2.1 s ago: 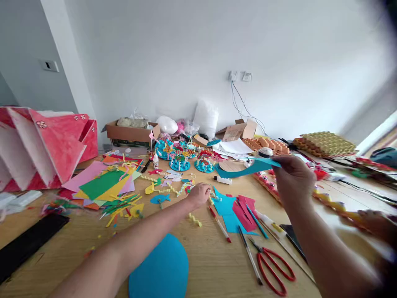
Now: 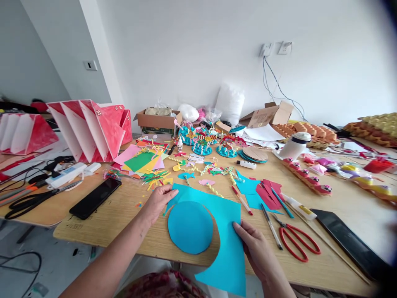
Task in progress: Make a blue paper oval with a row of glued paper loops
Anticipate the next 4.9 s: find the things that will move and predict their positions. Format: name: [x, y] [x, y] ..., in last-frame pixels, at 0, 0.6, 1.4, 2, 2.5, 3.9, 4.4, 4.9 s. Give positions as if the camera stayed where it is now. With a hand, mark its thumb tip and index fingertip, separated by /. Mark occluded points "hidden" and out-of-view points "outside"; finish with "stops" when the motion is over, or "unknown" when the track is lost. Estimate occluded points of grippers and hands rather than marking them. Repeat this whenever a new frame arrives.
blue paper sheet: [227, 228] [224, 242] [220, 235] [221, 231] [208, 216] [217, 230] [208, 234] [205, 233]
left hand: [181, 191]/[173, 198] [173, 206]/[165, 214] [172, 207]/[165, 214] [169, 202]/[166, 206] [194, 201]/[183, 202] [173, 209]/[175, 208] [173, 210]/[178, 210] [172, 210]/[176, 215]
right hand: [233, 222]/[228, 226] [226, 227]/[235, 239] [225, 226]/[228, 233] [227, 221]/[230, 231] [210, 207]/[213, 212] [217, 215]/[220, 215] [211, 217]/[210, 221] [211, 219]/[210, 224]

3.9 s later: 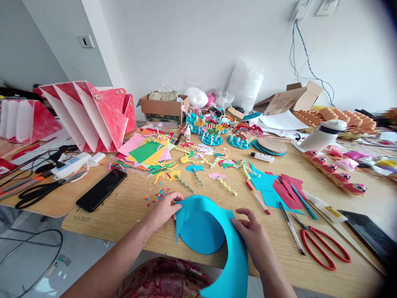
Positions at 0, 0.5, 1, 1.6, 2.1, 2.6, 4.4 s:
blue paper sheet: [231, 232] [220, 234] [217, 232] [216, 233] [216, 241] [220, 236] [208, 210]
left hand: [181, 206]/[183, 204] [181, 206]/[187, 207] [180, 206]/[184, 211] [188, 225]/[188, 209] [181, 220]/[198, 209] [188, 220]/[194, 200] [207, 213]/[209, 193]
right hand: [231, 215]/[233, 214] [223, 216]/[222, 220] [223, 218]/[221, 222] [221, 220]/[219, 221] [220, 224]/[208, 218] [223, 221]/[227, 205] [323, 249]/[321, 245]

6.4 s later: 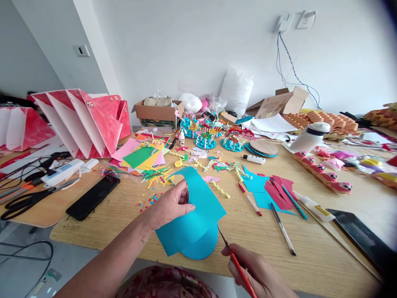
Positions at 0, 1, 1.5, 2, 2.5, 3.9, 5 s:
blue paper sheet: [198, 211] [198, 215] [200, 216] [199, 223] [199, 230] [200, 239] [200, 242]
red-handled scissors: [238, 265] [228, 255] [225, 255] [227, 259] [229, 260] [229, 265] [227, 266]
left hand: [198, 209]/[198, 190] [197, 211]/[199, 195] [196, 217]/[196, 204] [198, 221]/[200, 205] [199, 225]/[196, 210] [202, 235]/[196, 216] [202, 238]/[195, 220]
right hand: [227, 256]/[232, 274] [216, 246]/[225, 267] [213, 248]/[224, 269] [214, 250]/[220, 273] [215, 249]/[222, 273] [214, 256]/[219, 278] [213, 257]/[223, 282]

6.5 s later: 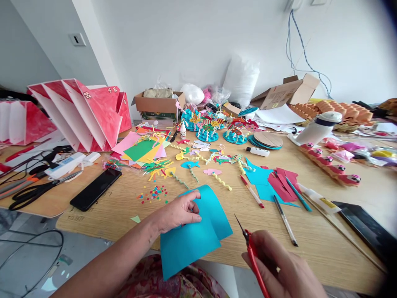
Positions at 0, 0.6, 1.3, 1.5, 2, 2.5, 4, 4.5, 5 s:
blue paper sheet: [202, 228] [203, 229] [202, 231] [202, 232] [204, 233] [205, 236] [206, 223] [214, 205] [214, 205]
red-handled scissors: hidden [234, 256] [232, 254] [230, 252] [228, 256] [228, 257] [228, 245] hidden hidden
left hand: [203, 221]/[203, 200] [205, 220]/[205, 198] [204, 224]/[208, 201] [205, 223]/[209, 201] [206, 226]/[210, 203] [208, 233]/[213, 206] [198, 228]/[209, 205] [127, 188]/[135, 180] [187, 202]/[196, 197]

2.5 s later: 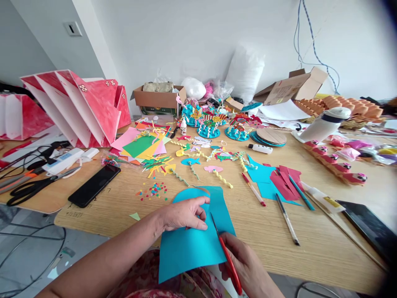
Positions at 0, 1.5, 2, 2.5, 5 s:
blue paper sheet: [205, 235] [206, 223] [214, 204] stops
red-handled scissors: [228, 256] [228, 244] hidden hidden hidden
left hand: [208, 232]/[213, 204] [198, 227]/[209, 204] [125, 185]/[134, 176] [187, 200]/[196, 194] [186, 180]/[185, 183]
right hand: [216, 239]/[220, 259] [219, 229]/[222, 248] unknown

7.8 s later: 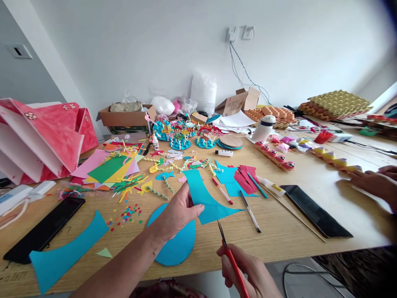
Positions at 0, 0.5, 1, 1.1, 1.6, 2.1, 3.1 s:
blue paper sheet: [208, 203] [206, 205] [206, 207] [207, 207] [208, 212] [210, 216] [213, 218]
red-handled scissors: [231, 259] [226, 253] [227, 252] [228, 252] [229, 254] [229, 256] [232, 262]
left hand: [208, 207]/[206, 182] [207, 210]/[207, 184] [208, 211]/[209, 193] [210, 212]/[209, 191] [213, 218]/[212, 194] [215, 223]/[214, 204] [216, 223]/[215, 209]
right hand: [222, 250]/[220, 269] [216, 242]/[215, 261] [218, 242]/[216, 261] [218, 242]/[217, 264] [219, 243]/[217, 263] [220, 246]/[218, 267] [223, 250]/[221, 271]

